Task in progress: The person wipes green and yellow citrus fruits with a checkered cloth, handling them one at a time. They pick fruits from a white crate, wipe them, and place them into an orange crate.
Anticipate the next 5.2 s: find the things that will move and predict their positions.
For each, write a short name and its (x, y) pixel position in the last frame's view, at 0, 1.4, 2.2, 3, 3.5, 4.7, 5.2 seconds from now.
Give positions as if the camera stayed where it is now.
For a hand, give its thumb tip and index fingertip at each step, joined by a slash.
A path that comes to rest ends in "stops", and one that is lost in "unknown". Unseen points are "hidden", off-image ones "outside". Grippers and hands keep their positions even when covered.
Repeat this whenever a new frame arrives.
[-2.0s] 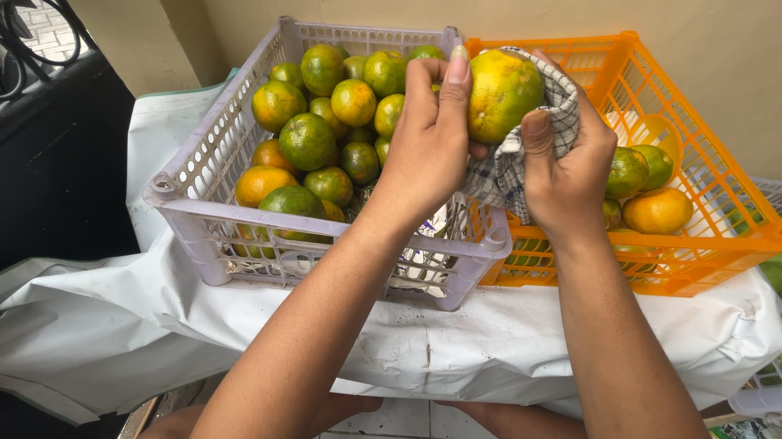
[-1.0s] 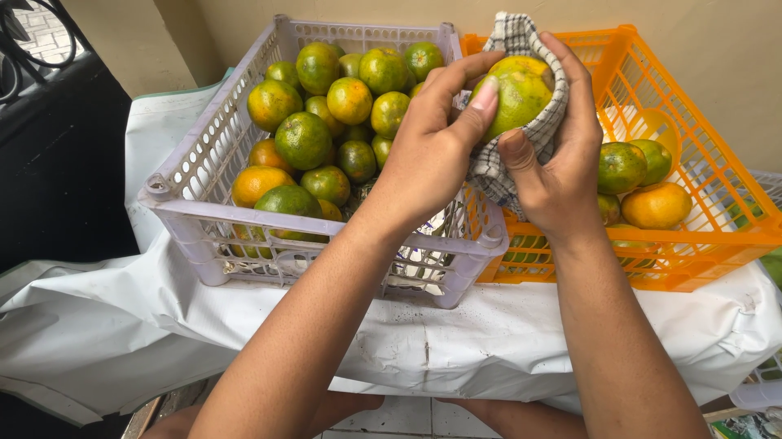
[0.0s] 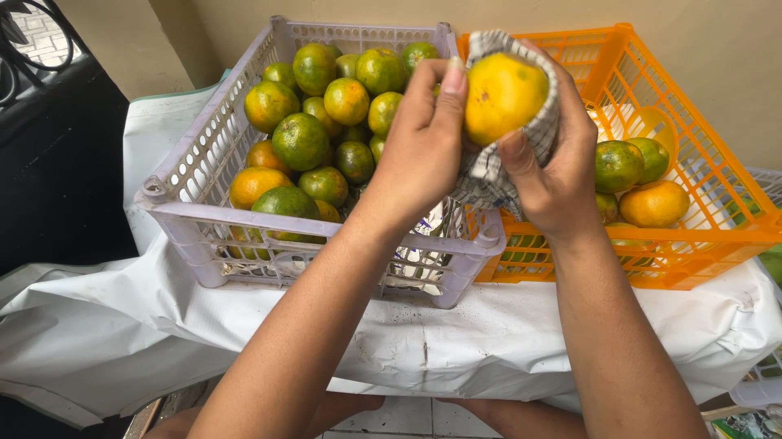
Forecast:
large yellow-green citrus fruit: (505, 96) (499, 103) (501, 106) (474, 80) (493, 86) (500, 78) (466, 72)
checkered cloth: (507, 152) (509, 157) (514, 149) (513, 134) (512, 128) (509, 157) (535, 113)
left hand: (459, 67)/(470, 91) (451, 61)/(459, 105) (454, 60)/(505, 70) (479, 68)/(455, 71) (459, 60)/(476, 87) (494, 81)/(477, 42) (462, 65)/(436, 45)
right hand: (509, 140)/(520, 49) (520, 133)/(516, 88) (510, 143)/(515, 61) (496, 134)/(523, 50) (460, 134)/(533, 43) (561, 87)/(506, 50) (577, 73)/(566, 66)

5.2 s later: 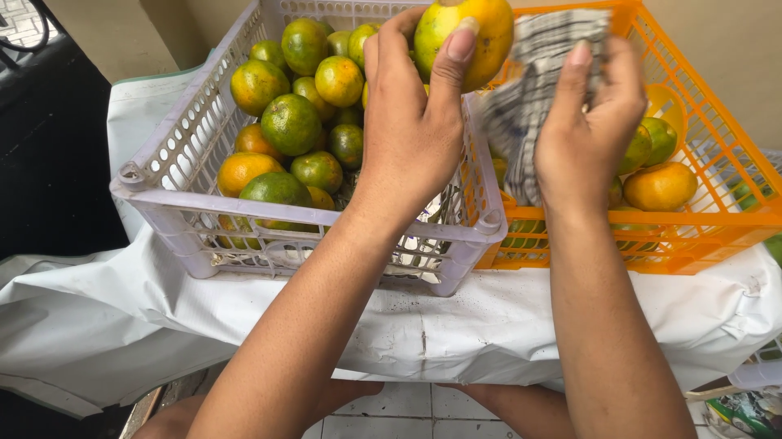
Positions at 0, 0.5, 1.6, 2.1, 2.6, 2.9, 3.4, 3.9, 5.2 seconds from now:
large yellow-green citrus fruit: (464, 41) (442, 32) (511, 90) (484, 89) stops
checkered cloth: (538, 91) (474, 138) (494, 157) (496, 158) (494, 163) (487, 156) (456, 167) (448, 175) (448, 175)
left hand: (460, 37)/(432, 16) (428, 25)/(402, 5) (501, 155)/(487, 125) (502, 156)/(486, 153) (467, 167)/(467, 147) (476, 143)/(457, 152) (379, 134)/(338, 122) (359, 140)/(306, 101) (364, 133)/(356, 78)
right hand: (584, 45)/(572, 38) (509, 72)/(475, 86) (492, 109)/(531, 67) (551, 103)/(551, 62) (494, 103)/(490, 97) (490, 101)/(486, 93) (469, 100)/(456, 93) (409, 122)/(403, 61) (383, 129)/(380, 74)

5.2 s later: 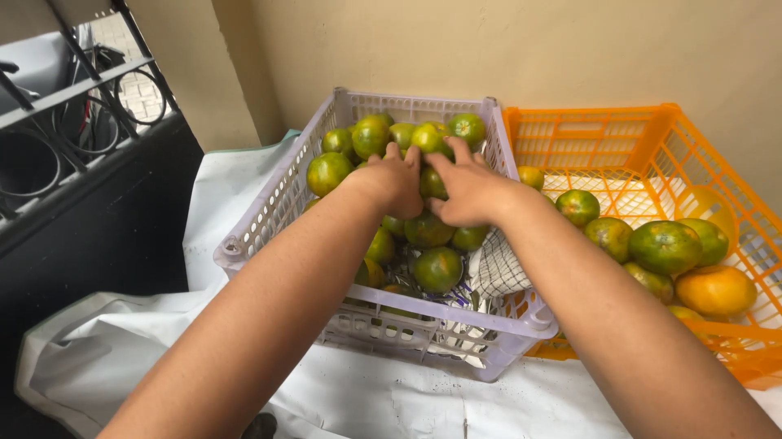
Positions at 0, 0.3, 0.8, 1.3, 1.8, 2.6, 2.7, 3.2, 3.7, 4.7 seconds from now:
checkered cloth: (501, 262) (501, 262) (501, 262) (501, 262) (501, 262) (501, 262) (501, 262) (501, 262) (507, 259) (595, 192)
small green-yellow citrus fruit: hidden (434, 213) (434, 213) (434, 213) (462, 250) (460, 254) (460, 250) (442, 190) (443, 190) (605, 203)
left hand: (414, 207)/(410, 158) (407, 198)/(398, 165) (414, 199)/(390, 147) (385, 195)/(390, 163) (392, 200)/(380, 162) (431, 234)/(427, 186) (433, 234)/(431, 190) (480, 215)/(445, 137) (466, 203)/(449, 148) (590, 203)/(546, 155)
right hand: (433, 207)/(433, 159) (440, 190)/(452, 140) (432, 170)/(465, 139) (445, 165)/(448, 178) (444, 217)/(443, 213) (451, 262)/(455, 240) (454, 264)/(456, 238) (441, 137)/(455, 159) (486, 285)/(493, 249) (608, 163)/(608, 149)

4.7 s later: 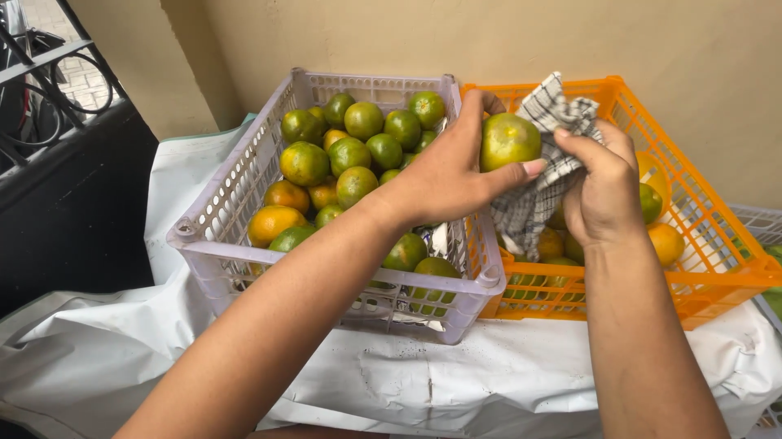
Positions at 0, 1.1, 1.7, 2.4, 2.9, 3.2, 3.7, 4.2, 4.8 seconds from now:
checkered cloth: (544, 159) (527, 165) (526, 179) (518, 179) (524, 177) (525, 179) (514, 178) (533, 199) (532, 173)
small green-yellow citrus fruit: (510, 143) (524, 140) (535, 176) (528, 182) (542, 178) (536, 173) (533, 213) (534, 184) (549, 187)
left hand: (539, 169)/(500, 126) (522, 131)/(498, 117) (491, 157)/(483, 124) (487, 145)/(485, 117) (481, 141)/(497, 105) (501, 148)/(513, 106) (468, 138)/(471, 142) (508, 174)/(516, 130) (516, 160)/(504, 133)
right hand: (558, 132)/(557, 119) (549, 139)/(526, 113) (547, 144)/(505, 142) (519, 152)/(502, 129) (515, 155)/(506, 123) (561, 142)/(520, 127) (531, 171)/(488, 122) (554, 138)/(516, 148) (547, 152)/(528, 114)

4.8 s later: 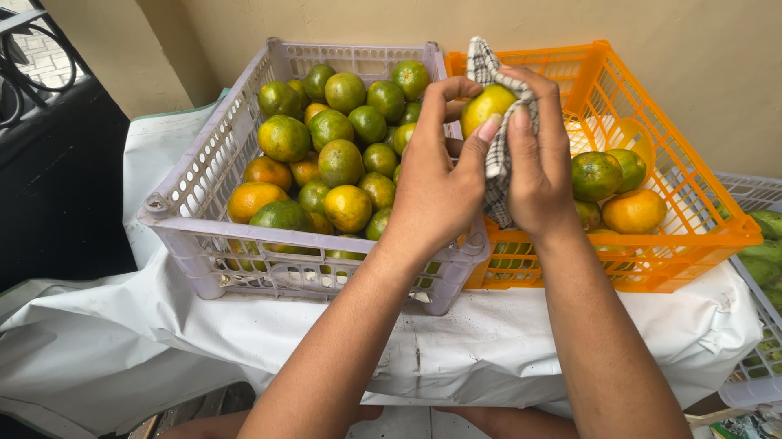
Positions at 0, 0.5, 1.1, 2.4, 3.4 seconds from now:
checkered cloth: (500, 128) (506, 142) (488, 141) (482, 133) (485, 128)
small green-yellow citrus fruit: (490, 112) (503, 107) (469, 121) (454, 116) (461, 108)
left hand: (491, 124)/(479, 96) (498, 120)/(489, 97) (444, 96)/(449, 105) (427, 108)/(439, 99) (429, 104)/(428, 100)
right hand: (521, 113)/(504, 75) (521, 115)/(520, 77) (520, 141)/(474, 83) (477, 137)/(479, 85) (481, 130)/(496, 80)

